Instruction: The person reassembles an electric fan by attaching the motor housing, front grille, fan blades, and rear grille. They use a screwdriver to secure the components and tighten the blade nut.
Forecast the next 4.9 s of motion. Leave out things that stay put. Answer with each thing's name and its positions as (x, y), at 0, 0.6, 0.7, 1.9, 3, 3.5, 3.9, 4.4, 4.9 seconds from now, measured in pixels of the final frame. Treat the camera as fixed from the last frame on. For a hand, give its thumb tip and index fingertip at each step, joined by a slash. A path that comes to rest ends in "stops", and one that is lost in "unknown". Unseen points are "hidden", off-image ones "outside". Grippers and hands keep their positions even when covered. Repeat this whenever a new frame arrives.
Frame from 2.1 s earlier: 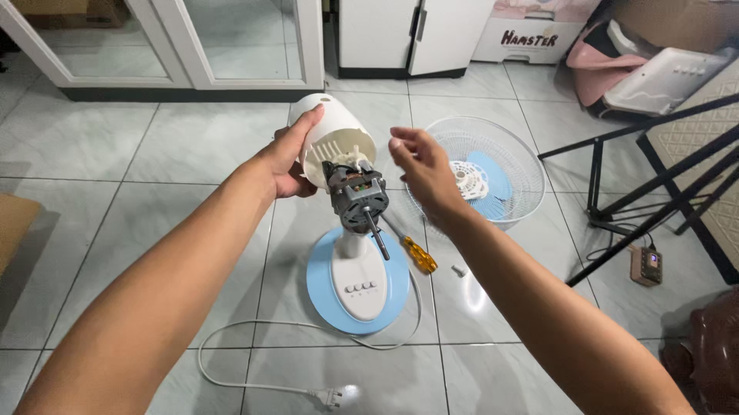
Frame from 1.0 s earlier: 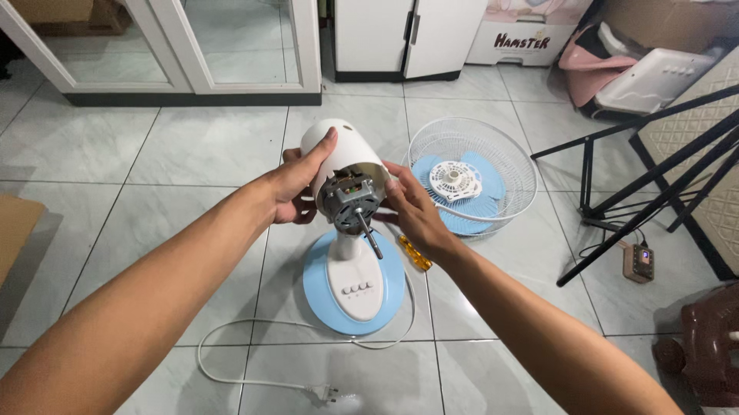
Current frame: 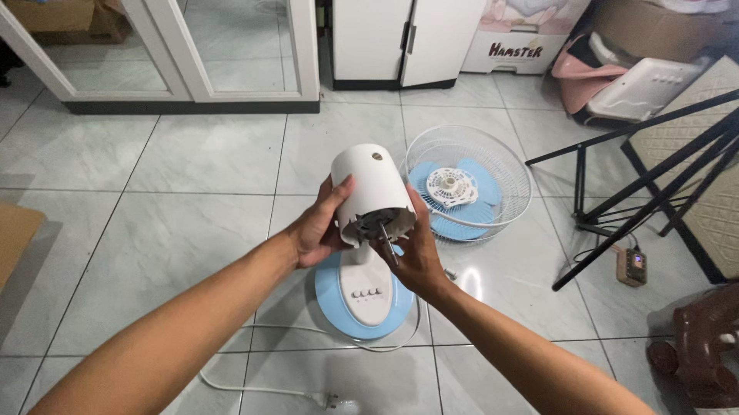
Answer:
white motor housing: (372, 190) (375, 186) (391, 188) stops
small white oscillation knob: (451, 276) hidden hidden (456, 272) (420, 270) (432, 273) (449, 291) (411, 151) (364, 98)
orange-handled screwdriver: (415, 254) (415, 254) (415, 254) (415, 254) (415, 254) (408, 251) (421, 251) (483, 150) (540, 109)
left hand: (348, 178)/(357, 173) (340, 177)/(322, 173) (350, 170)/(319, 138) (481, 338)/(481, 321) (420, 273)/(421, 261) (437, 275)/(434, 266) (457, 301)/(453, 286) (422, 170)/(413, 152) (380, 120)/(368, 106)
right hand: (372, 246)/(409, 188) (407, 242)/(428, 184) (419, 235)/(437, 181) (454, 274)/(458, 268) (430, 256)/(430, 249) (414, 273)/(422, 265) (426, 272)/(433, 263) (481, 184)/(465, 174) (521, 158)/(513, 145)

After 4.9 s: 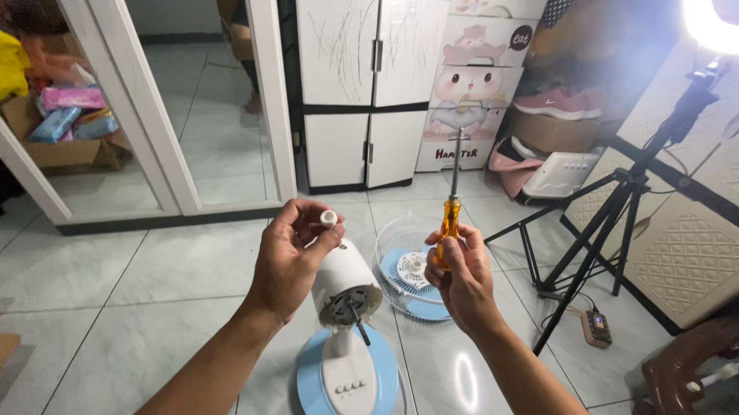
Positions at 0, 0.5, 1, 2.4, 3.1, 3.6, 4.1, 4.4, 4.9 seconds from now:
small white oscillation knob: (329, 218) (345, 222) (356, 223) (364, 234) (376, 227) (351, 220) (356, 227) (372, 235) (390, 239)
orange-handled screwdriver: (451, 211) (469, 206) (505, 201) (535, 211) (552, 206) (563, 192) (537, 190) (514, 181) (549, 178)
left hand: (342, 228)/(334, 219) (356, 233)/(349, 221) (366, 233)/(359, 223) (371, 245)/(366, 233) (382, 239)/(378, 230) (359, 231)/(353, 223) (360, 235)/(358, 229) (376, 245)/(372, 238) (396, 251)/(391, 239)
right hand: (451, 243)/(447, 233) (471, 236)/(468, 217) (548, 222)/(524, 208) (543, 207)/(573, 191) (545, 207)/(607, 173) (553, 186)/(629, 159) (541, 185)/(609, 151) (516, 178)/(588, 143) (547, 174)/(653, 144)

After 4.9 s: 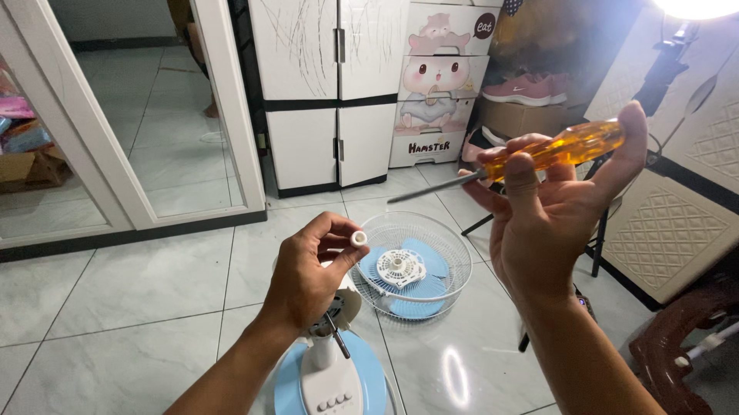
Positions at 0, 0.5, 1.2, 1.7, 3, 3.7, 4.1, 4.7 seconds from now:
small white oscillation knob: (359, 239) (365, 247) (373, 236) (379, 225) (417, 197) (389, 211) (331, 245) (315, 227)
orange-handled screwdriver: (520, 159) (484, 207) (442, 230) (447, 188) (508, 128) (470, 138) (368, 158) (320, 161)
left hand: (365, 250)/(360, 238) (370, 254)/(368, 244) (379, 247)/(375, 235) (390, 239)/(378, 225) (427, 207)/(416, 198) (397, 223)/(384, 212) (337, 258)/(328, 247) (316, 237)/(317, 225)
right hand: (518, 156)/(619, 117) (454, 215)/(565, 169) (410, 244)/(487, 212) (409, 215)/(499, 142) (473, 149)/(581, 55) (465, 149)/(535, 55) (363, 175)/(395, 95) (317, 168)/(321, 107)

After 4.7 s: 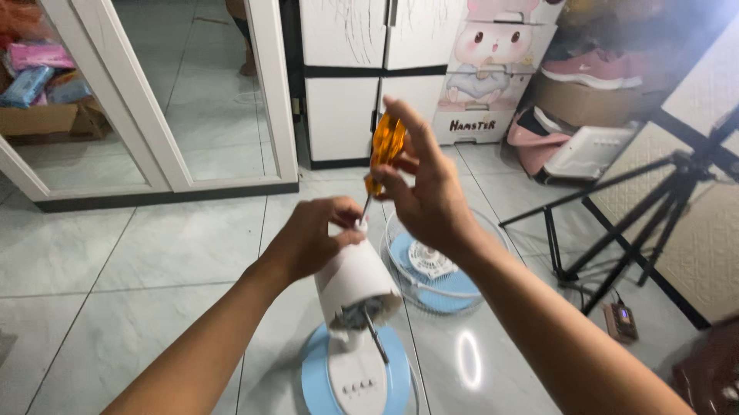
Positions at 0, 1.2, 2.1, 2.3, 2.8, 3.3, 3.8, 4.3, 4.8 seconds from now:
orange-handled screwdriver: (381, 161) (367, 149) (363, 154) (364, 157) (371, 146) (362, 147) stops
left hand: (362, 238)/(362, 222) (356, 221)/(360, 215) (354, 223)/(357, 220) (352, 227)/(358, 217) (359, 225)/(357, 216) stops
right hand: (375, 168)/(391, 97) (365, 165)/(366, 110) (361, 174)/(361, 118) (363, 174)/(363, 120) (380, 139)/(374, 104) (362, 132)/(359, 111) (359, 136)/(350, 112) stops

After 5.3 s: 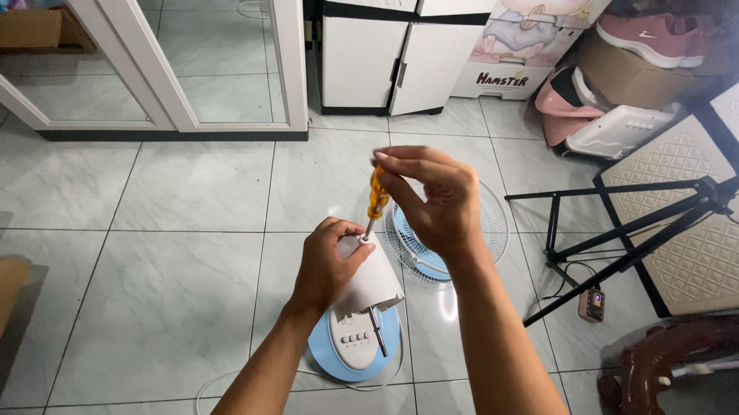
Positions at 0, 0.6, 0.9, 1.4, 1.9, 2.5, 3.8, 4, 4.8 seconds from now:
orange-handled screwdriver: (376, 198) (377, 199) (373, 195) (372, 198) (410, 164) (452, 162) (475, 335) (467, 339) (453, 338)
left hand: (370, 247)/(363, 235) (371, 244)/(364, 233) (372, 244)/(362, 234) (372, 243)/(361, 235) (373, 246)/(364, 237) (371, 251)/(366, 243) (432, 327)/(429, 327) (421, 327)/(420, 325) (436, 328)/(432, 315)
right hand: (381, 178)/(378, 160) (376, 177)/(374, 158) (372, 181)/(366, 156) (370, 180)/(370, 160) (384, 182)/(416, 105) (424, 167)/(473, 99) (474, 323)/(492, 317) (466, 334)/(478, 330) (417, 250)/(437, 211)

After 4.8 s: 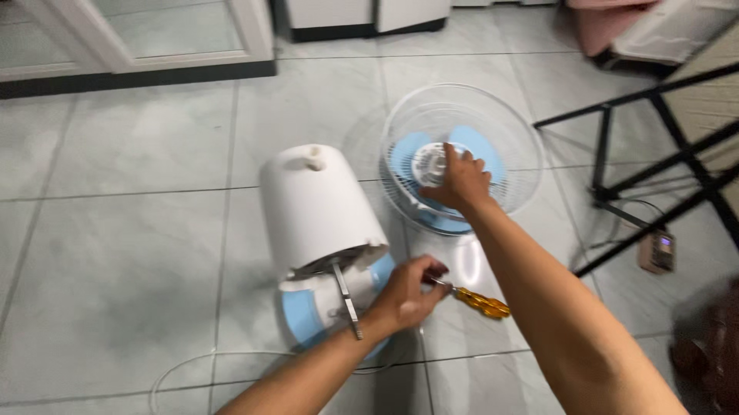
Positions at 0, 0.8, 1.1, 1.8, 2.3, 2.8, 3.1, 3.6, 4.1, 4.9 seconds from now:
white motor housing: (320, 213) (320, 213) (326, 233) (330, 222) (315, 229) (329, 235) (330, 233) (329, 233) (327, 236) (323, 236)
orange-handled screwdriver: (471, 300) (473, 332) (474, 345) stops
round white vented motor cover: (436, 165) (439, 294) (378, 333) (365, 295) (353, 294) (365, 295) (363, 295) (360, 296) (360, 296) (360, 287)
table fan body with blue base: (335, 302) (335, 302) (335, 302) (344, 316) stops
left hand: (448, 289)/(443, 274) (232, 214)/(251, 196) (236, 213)/(317, 186) (267, 235)/(306, 213) (240, 176)/(298, 157) (298, 205)/(330, 185) (293, 203)/(332, 187) (290, 203)/(331, 191) (287, 206)/(332, 191) (276, 211)/(330, 182)
right hand: (422, 195)/(447, 143) (395, 360)/(473, 241) (318, 404)/(426, 300) (318, 349)/(402, 262) (314, 350)/(397, 265) (315, 344)/(389, 272) (315, 343)/(385, 273) (313, 340)/(376, 282) (314, 342)/(373, 280) (312, 337)/(374, 254)

